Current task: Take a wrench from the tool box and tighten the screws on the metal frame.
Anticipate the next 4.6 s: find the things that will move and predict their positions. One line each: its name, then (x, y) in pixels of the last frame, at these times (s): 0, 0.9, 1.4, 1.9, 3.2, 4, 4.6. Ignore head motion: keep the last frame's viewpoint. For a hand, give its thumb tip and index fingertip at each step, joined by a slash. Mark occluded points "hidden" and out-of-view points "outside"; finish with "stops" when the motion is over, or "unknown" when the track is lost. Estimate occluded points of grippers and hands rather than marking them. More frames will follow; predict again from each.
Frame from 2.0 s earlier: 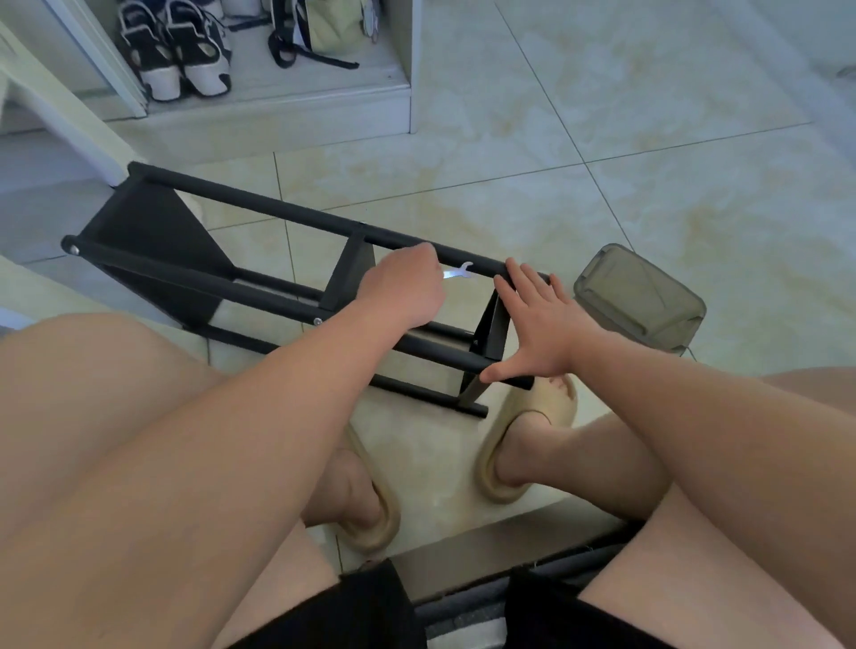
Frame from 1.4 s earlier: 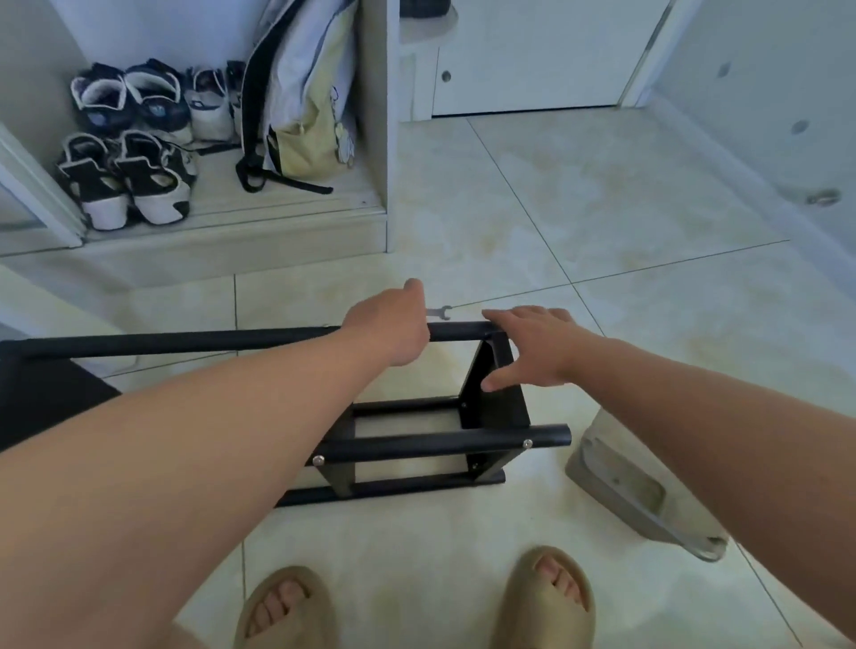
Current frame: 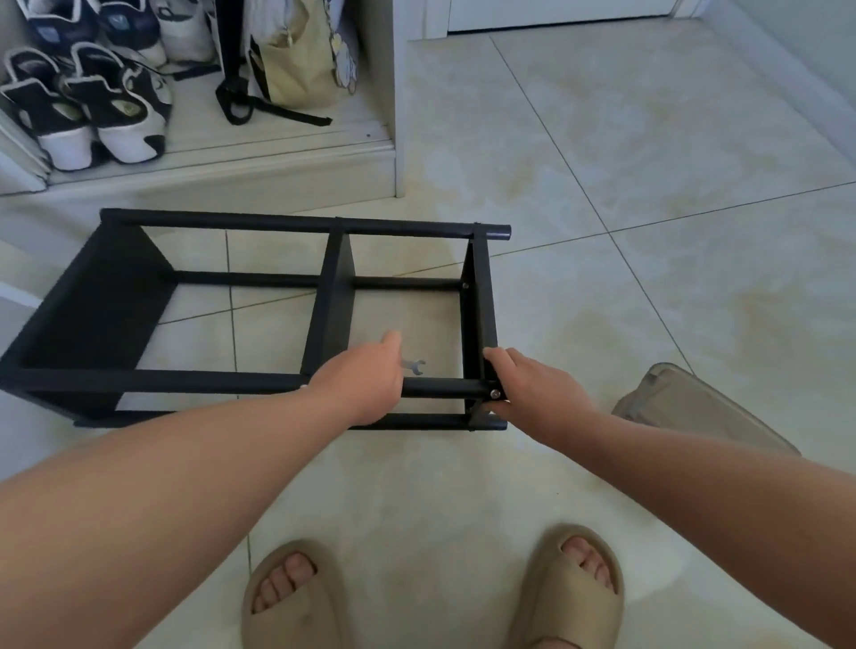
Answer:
black metal shelf frame: (321, 314) (304, 328) stops
small silver wrench: (409, 365) (411, 393) (436, 393) (447, 390) (441, 366) (441, 366) (442, 373)
left hand: (382, 363)/(386, 370) (401, 385)/(389, 400) (430, 393)/(424, 400) (433, 393)/(426, 383) (447, 363)/(445, 365) (441, 360)/(444, 363) (438, 365)/(442, 372)
right hand: (486, 397)/(491, 363) (480, 413)/(480, 328) (461, 425)/(452, 342) (450, 418)/(442, 332) (443, 421)/(442, 319) stops

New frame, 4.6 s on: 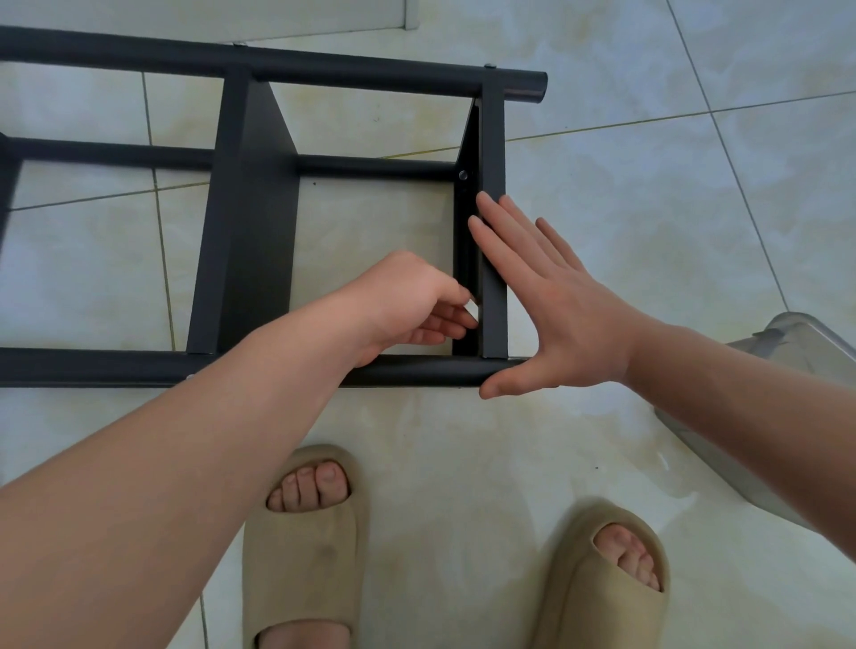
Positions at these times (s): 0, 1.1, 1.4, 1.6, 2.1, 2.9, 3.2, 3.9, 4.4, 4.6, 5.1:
small silver wrench: (471, 308) (463, 330) (464, 336) (463, 338) (468, 324) (472, 294) (472, 302) (467, 310) (465, 315) (465, 319) (462, 333)
left hand: (464, 295)/(471, 306) (446, 326)/(451, 342) (448, 340)/(450, 355) (452, 342)/(447, 359) (466, 308)/(468, 312) (466, 275)/(470, 280) (468, 282)/(472, 288) (458, 292)/(463, 307) (451, 296)/(459, 314) (450, 302)/(458, 322) (445, 335)/(453, 348)

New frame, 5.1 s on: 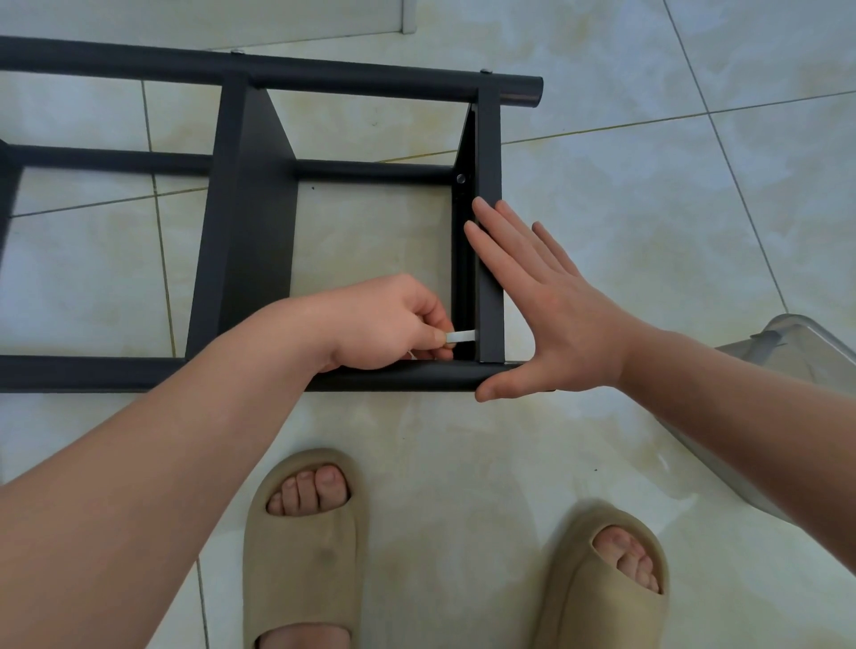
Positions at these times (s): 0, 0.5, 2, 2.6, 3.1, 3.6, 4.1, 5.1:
small silver wrench: (459, 337) (453, 338) (467, 304) (468, 315) (464, 320) (461, 328) (460, 341) (466, 317)
left hand: (443, 339)/(451, 352) (432, 344)/(442, 350) (467, 293)/(471, 296) (460, 299)/(465, 314) (453, 303)/(459, 319) (447, 320)/(455, 336) (445, 349)/(450, 358) (468, 301)/(466, 311)

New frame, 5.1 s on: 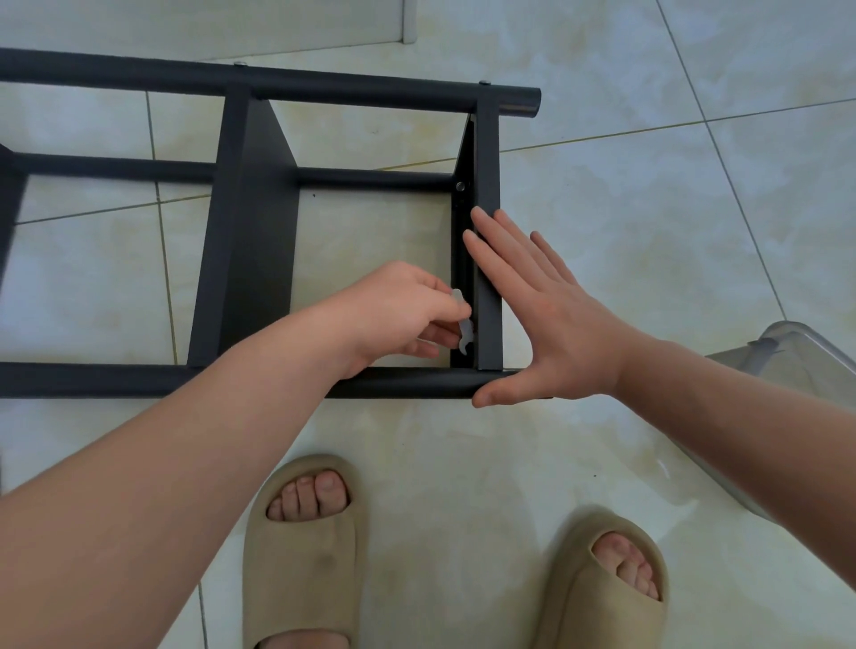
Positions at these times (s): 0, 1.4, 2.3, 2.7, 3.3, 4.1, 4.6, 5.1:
small silver wrench: (464, 324) (467, 321) (459, 336) (456, 345) (447, 342) (464, 316) (468, 313) (465, 319)
left hand: (467, 308)/(465, 318) (462, 305)/(467, 317) (442, 331)/(454, 343) (440, 350)/(449, 359) (438, 326)/(449, 331) (462, 288)/(465, 291) (463, 293)/(467, 297) (460, 302)/(462, 313)

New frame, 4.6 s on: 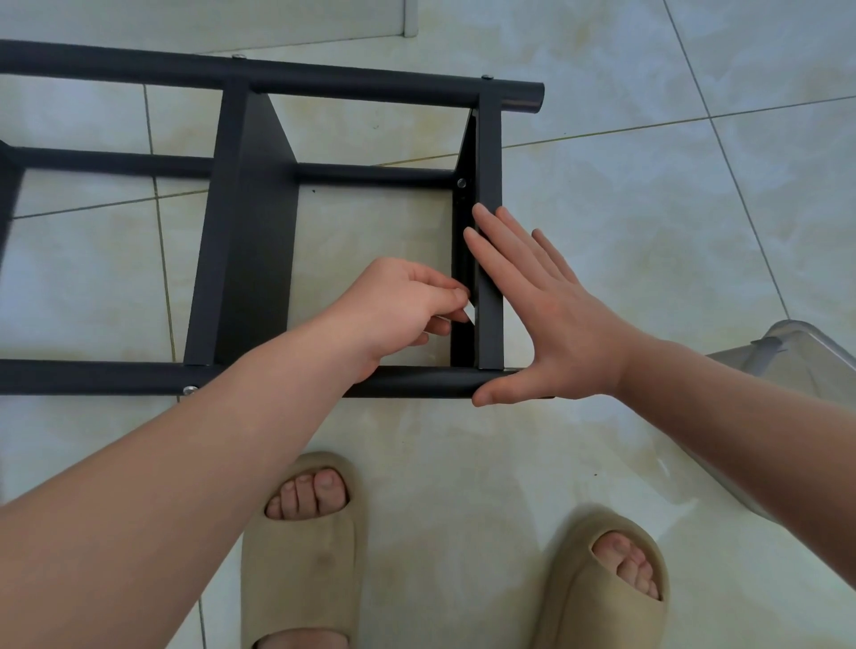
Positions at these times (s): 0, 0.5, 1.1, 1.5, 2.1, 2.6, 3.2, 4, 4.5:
black metal shelf frame: (242, 226) (242, 226) (242, 226) (242, 226) (242, 226) (242, 226) (242, 226) (166, 294) (45, 535)
small silver wrench: (469, 310) (467, 317) (463, 323) (460, 331) (457, 347) (429, 345) (424, 19) (457, 80) outside
left hand: (465, 291)/(468, 295) (461, 299)/(463, 311) (452, 305)/(459, 321) (443, 320)/(452, 338) (438, 354)/(444, 364) (404, 345)/(410, 361) (382, 24)/(392, 26) (374, 66)/(395, 80) outside
right hand: (461, 390)/(469, 230) (459, 393)/(468, 230) (460, 390)/(470, 230) (459, 390)/(468, 230) (459, 390)/(470, 230) (464, 398)/(467, 232) (459, 138)/(479, 46) (557, 261)/(614, 159) outside

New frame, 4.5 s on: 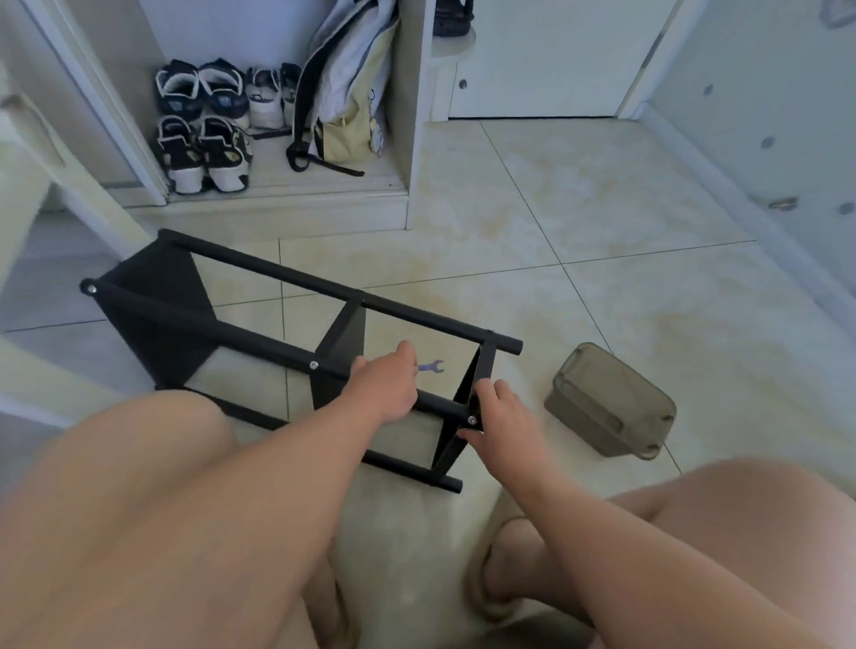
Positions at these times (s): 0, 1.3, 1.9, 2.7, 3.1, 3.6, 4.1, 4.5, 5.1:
black metal shelf frame: (321, 355) (320, 409) stops
small silver wrench: (428, 367) (438, 518) (459, 517) (470, 497) (467, 506) (464, 512) (461, 515) (457, 521) (452, 532)
left hand: (397, 373)/(410, 368) (419, 509)/(427, 522) (456, 505)/(457, 509) (468, 486)/(473, 491) (465, 496)/(471, 505) (458, 494)/(464, 507) (454, 498)/(460, 512) (449, 503)/(454, 520) (434, 525)/(428, 528)
right hand: (463, 431)/(477, 407) (445, 585)/(493, 439) (449, 585)/(493, 442) (446, 580)/(492, 441) stops

